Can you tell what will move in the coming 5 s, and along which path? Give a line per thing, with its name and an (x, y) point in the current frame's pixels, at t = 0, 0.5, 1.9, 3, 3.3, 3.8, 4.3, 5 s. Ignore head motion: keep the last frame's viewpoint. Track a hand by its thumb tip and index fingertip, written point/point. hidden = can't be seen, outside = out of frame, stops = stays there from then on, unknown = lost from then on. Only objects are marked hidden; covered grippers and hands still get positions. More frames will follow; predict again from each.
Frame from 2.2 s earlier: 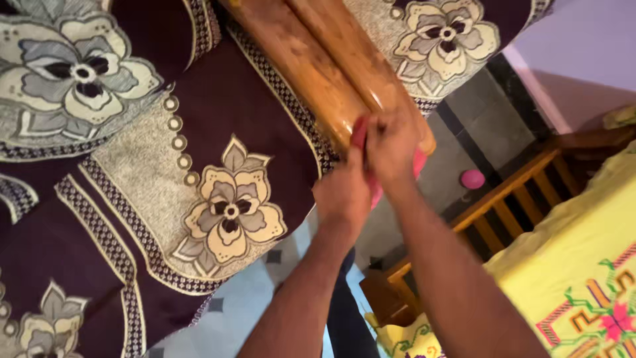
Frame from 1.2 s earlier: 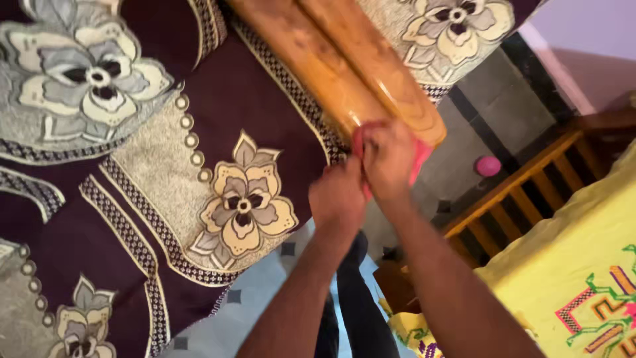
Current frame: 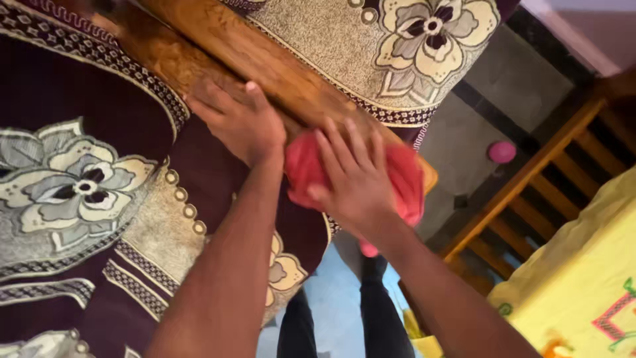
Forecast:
red cloth: (358, 179) (358, 179) (358, 180) (355, 169) (355, 167) (369, 181) (366, 192) (363, 183)
left hand: (254, 84)/(203, 85) (288, 87)/(234, 68) (290, 87)/(252, 58) (291, 90)/(251, 58) (291, 90)/(251, 60) (289, 86)/(249, 53) stops
right hand: (311, 192)/(322, 136) (328, 195)/(348, 149) (325, 204)/(341, 160) (327, 204)/(336, 158) (322, 177)/(332, 135) (352, 215)/(364, 175) (313, 210)/(343, 169) (354, 173)/(390, 140)

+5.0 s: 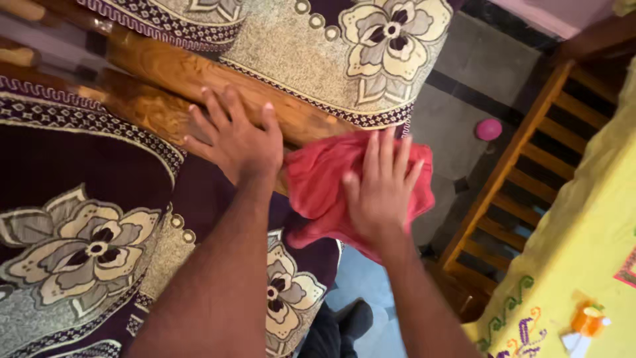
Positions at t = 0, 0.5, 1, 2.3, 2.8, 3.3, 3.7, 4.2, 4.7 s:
red cloth: (356, 186) (353, 193) (353, 193) (358, 182) (399, 234) (431, 201) (376, 170) (405, 199) (391, 189)
right hand: (346, 178)/(373, 140) (334, 189)/(365, 153) (341, 189)/(366, 148) (310, 206)/(329, 166) (435, 224)/(428, 222) (409, 234)/(430, 216) (323, 209)/(321, 161) (362, 248)/(377, 206) (332, 230)/(341, 185)

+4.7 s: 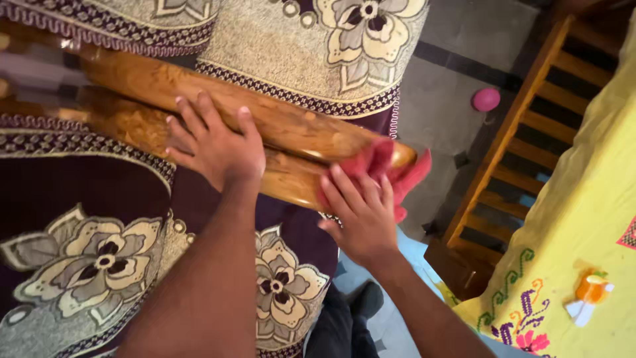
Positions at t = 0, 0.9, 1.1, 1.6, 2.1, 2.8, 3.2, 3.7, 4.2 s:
red cloth: (378, 177) (388, 187) (380, 187) (387, 206) (377, 200) (346, 178) (355, 192) (448, 195) (459, 204)
right hand: (323, 224)/(327, 178) (343, 209)/(339, 185) (341, 213)/(338, 188) (345, 225)/(340, 196) (348, 230)/(342, 206) (265, 133)/(267, 123) (339, 149)/(354, 117) (501, 171)/(481, 168) (482, 217)/(498, 196)

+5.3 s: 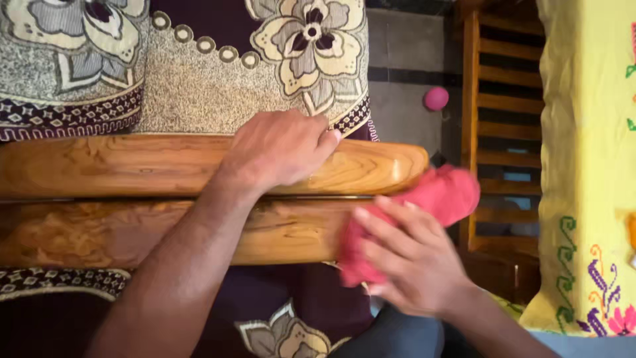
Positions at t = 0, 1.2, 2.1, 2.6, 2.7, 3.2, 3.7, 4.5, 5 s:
red cloth: (409, 217) (419, 230) (379, 231) (373, 233) (383, 197) (372, 202) (384, 230) (454, 253) (427, 245)
left hand: (332, 133)/(315, 140) (239, 171)/(221, 122) (238, 166)/(218, 119) (241, 170)/(224, 124) (240, 171)/(222, 125) (240, 165)/(222, 120) stops
right hand: (371, 287)/(369, 242) (357, 270)/(346, 226) (321, 220)/(340, 159) (346, 228)/(365, 173) (345, 163)/(362, 121) (364, 181)/(381, 142) (386, 237)/(399, 202) (476, 238)/(490, 217) (428, 237)/(450, 207)

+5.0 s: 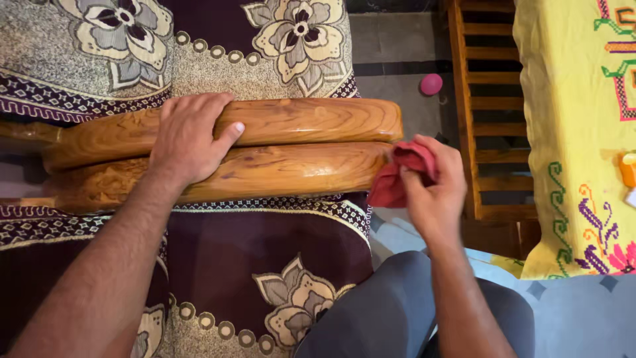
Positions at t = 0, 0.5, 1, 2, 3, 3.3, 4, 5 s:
red cloth: (400, 174) (371, 183) (369, 187) (356, 198) (346, 207) (348, 216) (328, 208) (334, 207)
right hand: (402, 168)/(414, 137) (370, 183)/(370, 163) (364, 192)/(367, 167) (365, 166)/(359, 158) (358, 179)/(355, 154) (359, 186)/(356, 163) (337, 182)/(335, 161) (332, 172)/(329, 158)

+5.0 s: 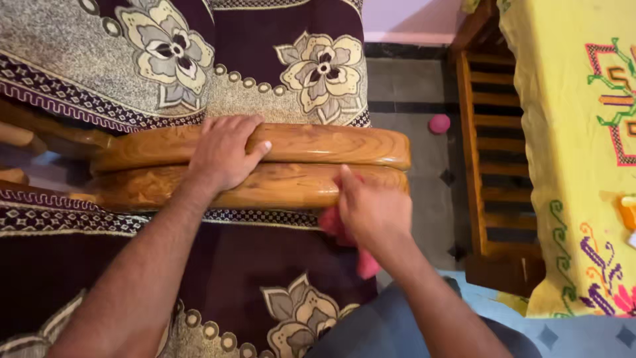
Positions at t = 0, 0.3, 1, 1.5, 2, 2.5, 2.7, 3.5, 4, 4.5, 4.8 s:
red cloth: (344, 229) (363, 241) (352, 231) (354, 231) (349, 233) (347, 226) (356, 239) (355, 228) (344, 220) stops
right hand: (344, 196)/(342, 185) (360, 203)/(355, 186) (350, 212)/(351, 180) (353, 209)/(351, 182) (342, 212)/(346, 186) (345, 199)/(345, 181) (356, 211)/(351, 189) (347, 218)/(348, 186) (348, 225)/(350, 186) (347, 232)/(347, 189) (343, 227)/(345, 186)

